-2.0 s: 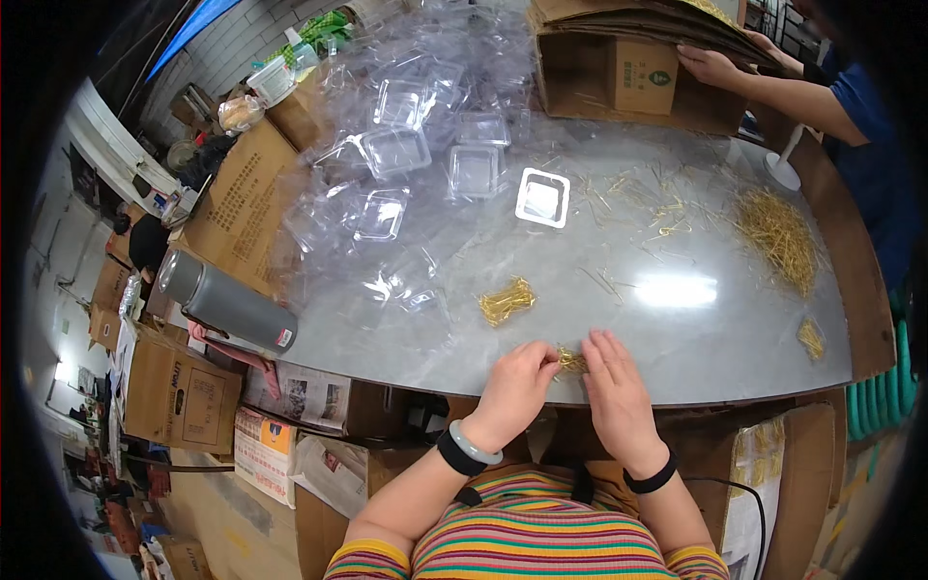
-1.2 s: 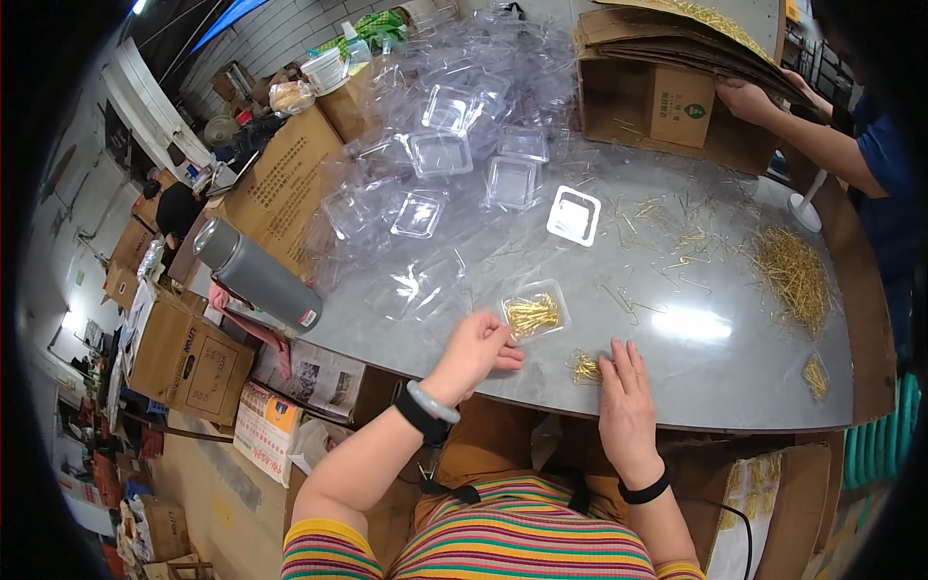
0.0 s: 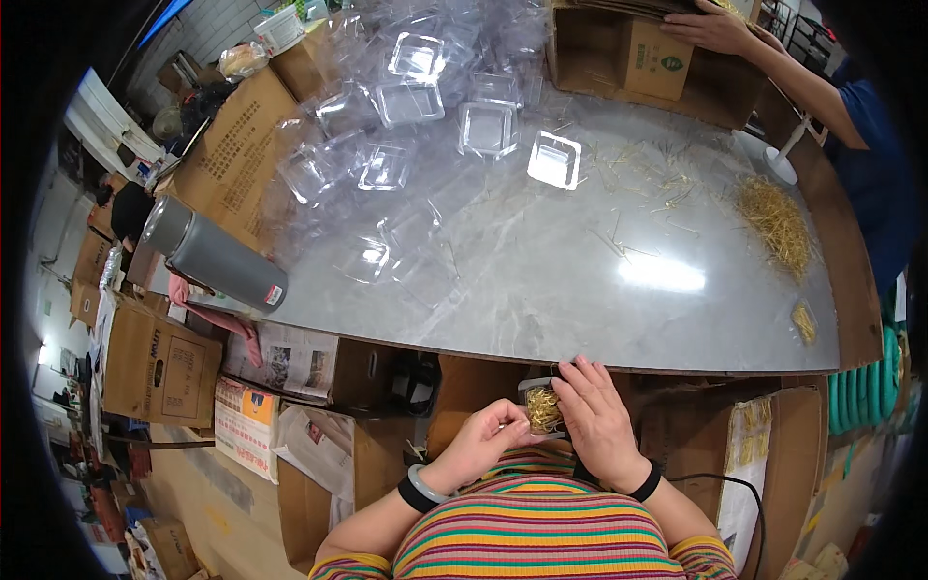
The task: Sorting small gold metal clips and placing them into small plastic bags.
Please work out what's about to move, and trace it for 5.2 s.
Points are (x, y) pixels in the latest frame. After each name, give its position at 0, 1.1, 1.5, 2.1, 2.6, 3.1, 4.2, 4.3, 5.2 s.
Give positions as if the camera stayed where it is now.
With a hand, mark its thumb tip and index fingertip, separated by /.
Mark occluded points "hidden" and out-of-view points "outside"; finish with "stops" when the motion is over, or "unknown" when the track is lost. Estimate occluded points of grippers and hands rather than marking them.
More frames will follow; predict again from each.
clear plastic box of gold clips: (544, 407) (591, 314) (592, 314) (599, 319) (583, 318) (584, 325) (591, 324) (589, 325) (597, 323)
left hand: (523, 420)/(528, 423) (581, 336)/(577, 281) (591, 340)/(581, 283) (591, 346)/(586, 295) (565, 337)/(576, 293) (554, 336)/(567, 302) (575, 349)/(575, 299) (574, 349)/(574, 299) (572, 346)/(582, 301)
right hand: (565, 408)/(558, 382) (595, 310)/(599, 280) (602, 309)/(605, 287) (611, 315)/(620, 295) (596, 309)/(614, 284) (577, 343)/(599, 309) (596, 351)/(617, 316) (610, 345)/(634, 316) (622, 326)/(631, 318)

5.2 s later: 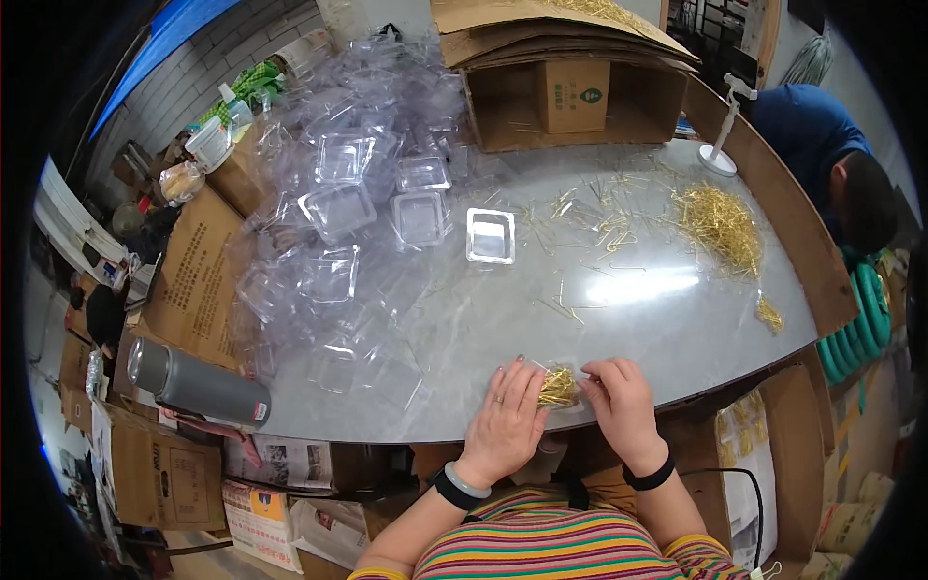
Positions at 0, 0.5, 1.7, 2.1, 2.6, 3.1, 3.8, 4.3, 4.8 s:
clear plastic box of gold clips: (558, 389) (558, 387) (557, 387) (551, 392) (535, 389) (534, 375) (552, 378) (557, 379) (576, 381)
left hand: (542, 411)/(540, 370) (544, 410)/(542, 370) (548, 410)/(542, 370) (543, 413)/(539, 377) (523, 410)/(525, 375) (522, 399)/(507, 370) (543, 402)/(533, 365) (550, 406)/(539, 362) (578, 482)/(580, 355)
right hand: (584, 384)/(590, 375) (580, 388)/(585, 385) (576, 373)/(561, 359) (572, 407)/(561, 380) (534, 418)/(547, 372) (564, 372)/(566, 350) (558, 401)/(578, 358) (555, 405)/(578, 351) (628, 460)/(648, 335)

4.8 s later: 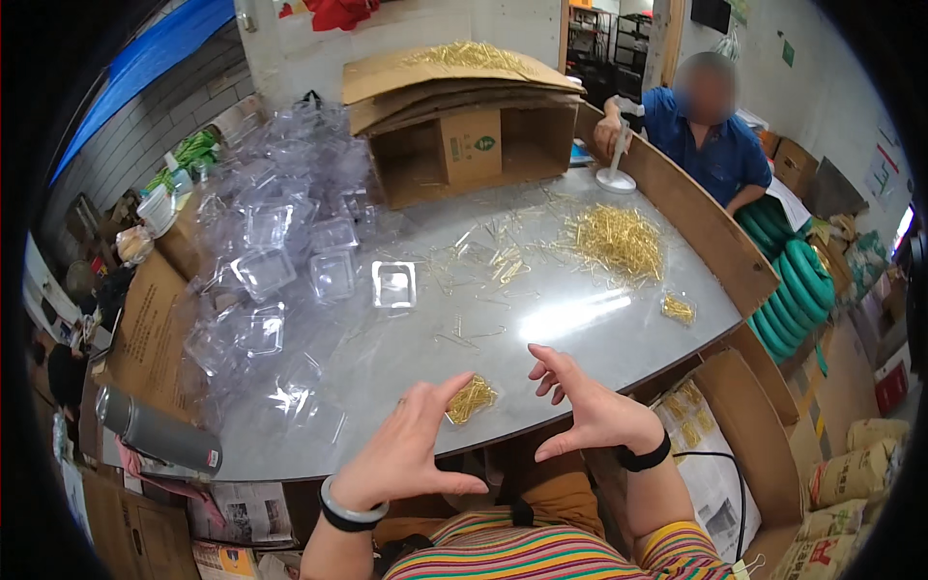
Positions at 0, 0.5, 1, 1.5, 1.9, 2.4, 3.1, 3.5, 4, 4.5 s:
clear plastic box of gold clips: (468, 399) (468, 399) (457, 401) (453, 413) (464, 413) (481, 395) (490, 396) (482, 407) (484, 404) (658, 341)
left hand: (486, 491)/(462, 376) (479, 434)/(425, 363) (455, 433)/(449, 396) (450, 441)/(433, 387) (457, 453)/(423, 384) (476, 428)/(456, 381) (479, 438)/(472, 393) (482, 440)/(470, 392) (492, 458)/(459, 387) (493, 452)/(468, 390)
right hand: (535, 465)/(526, 349) (538, 401)/(568, 348) (449, 440)/(460, 395) (457, 443)/(454, 392) (493, 439)/(461, 397) (493, 429)/(510, 360) (495, 410)/(495, 374) (484, 426)/(482, 384) (500, 430)/(494, 390) (662, 364)/(667, 336)

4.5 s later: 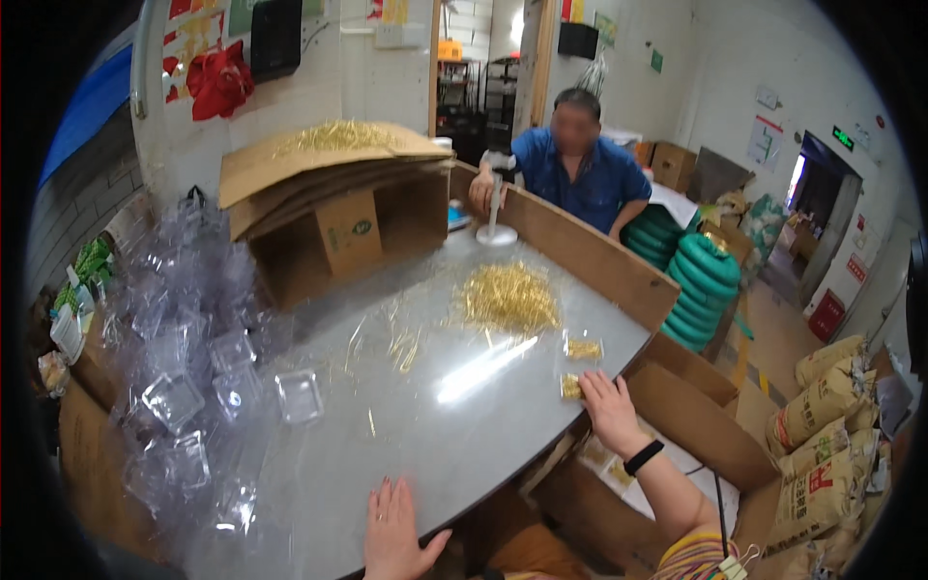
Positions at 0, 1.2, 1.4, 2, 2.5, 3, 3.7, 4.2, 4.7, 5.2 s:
clear plastic box of gold clips: (574, 387) (593, 361) stops
nearly empty clear plastic box: hidden hidden hidden hidden (374, 439) (354, 518) (360, 509) (366, 503) (374, 505) (373, 510)
loose gold clips: (402, 344) (402, 344) (402, 344) (402, 344) (402, 344) (402, 344) (386, 416) (398, 413) stops
left hand: (446, 532)/(402, 482) (437, 537)/(403, 493) (438, 540)/(396, 497) (454, 525)/(406, 491) (443, 521)/(388, 487) (406, 532)/(361, 499) (395, 526)/(330, 502) (384, 527)/(329, 498) (386, 526)/(370, 513) (390, 528)/(376, 518)
right hand: (585, 405)/(583, 378) (568, 390)/(575, 354) (507, 433)/(490, 396) (372, 358)/(376, 317) (387, 462)/(345, 423) (378, 312)/(391, 281) (395, 420)/(376, 391) (375, 517)/(381, 503) (401, 501)/(401, 497) (384, 504)/(385, 498)

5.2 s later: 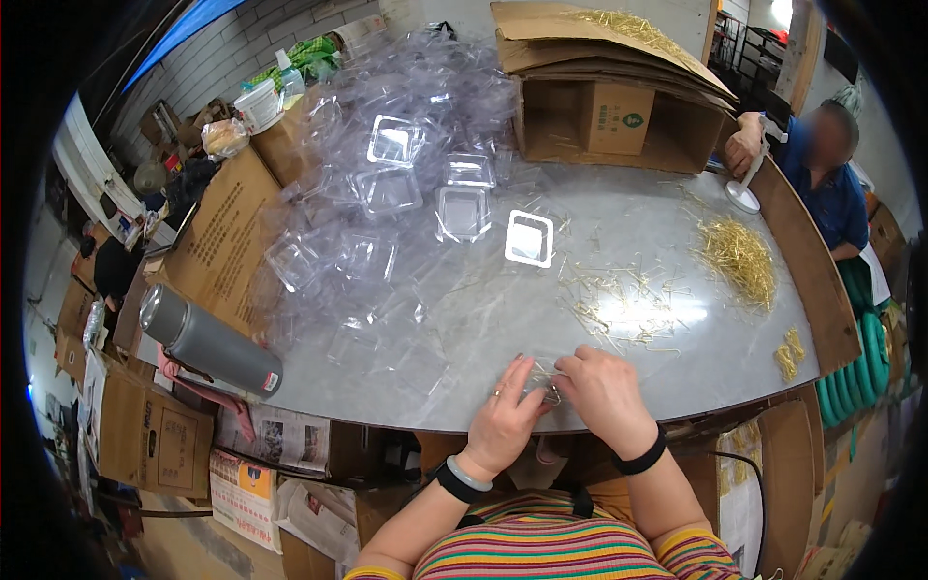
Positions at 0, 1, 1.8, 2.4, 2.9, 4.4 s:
nearly empty clear plastic box: (544, 381) (553, 378) (541, 376) (550, 376) (549, 373) (497, 345)
left hand: (545, 406)/(541, 390) (547, 409)/(539, 400) (548, 407)/(540, 398) (552, 411)/(542, 399) (552, 411)/(542, 402) (496, 381)/(489, 359)
right hand: (560, 381)/(565, 375) (576, 390)/(586, 391) (552, 385)/(557, 384) (562, 383)/(566, 382) (559, 378)/(562, 373) (591, 386)/(594, 339)

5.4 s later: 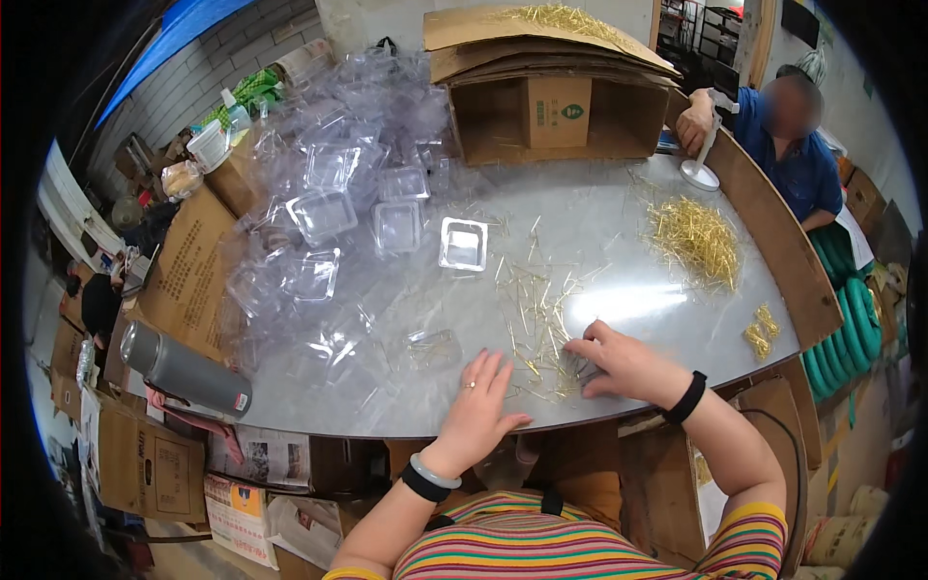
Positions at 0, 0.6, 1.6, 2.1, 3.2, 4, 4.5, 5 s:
loose gold clips: (545, 336) (540, 346) (539, 379) (541, 380) (545, 392) (537, 390) (547, 395) (540, 388)
left hand: (523, 414)/(507, 363) (546, 401)/(516, 346) (546, 407)/(513, 348) (543, 399)/(513, 351) (536, 412)/(539, 368) (535, 407)/(521, 349) (532, 412)/(538, 369) (527, 405)/(529, 363)
right hand: (589, 387)/(573, 345) (545, 342)/(561, 323) (546, 347)/(527, 338) (563, 318)/(548, 306) (571, 398)/(563, 375) (554, 365)/(528, 356) (561, 417)/(569, 372) (540, 414)/(539, 364)

